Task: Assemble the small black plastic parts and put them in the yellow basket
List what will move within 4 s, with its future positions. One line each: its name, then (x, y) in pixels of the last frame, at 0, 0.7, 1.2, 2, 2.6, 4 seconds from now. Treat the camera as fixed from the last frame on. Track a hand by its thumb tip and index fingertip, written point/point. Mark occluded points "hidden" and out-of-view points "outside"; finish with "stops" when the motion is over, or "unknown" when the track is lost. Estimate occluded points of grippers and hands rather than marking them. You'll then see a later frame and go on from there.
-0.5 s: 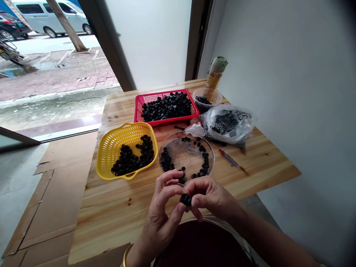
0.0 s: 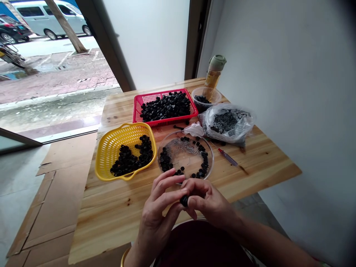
small round black plastic part: hidden hidden hidden hidden (203, 149) (193, 158)
left hand: (179, 201)/(189, 192) (168, 185)/(175, 176) (163, 184)/(170, 177) (173, 158)/(176, 160) (177, 157)/(178, 162) (187, 162)/(190, 159)
right hand: (186, 199)/(185, 199) (172, 107)/(172, 101) (172, 156)/(169, 156) (185, 146)/(185, 146) (202, 151)/(200, 150) (194, 160)/(190, 156)

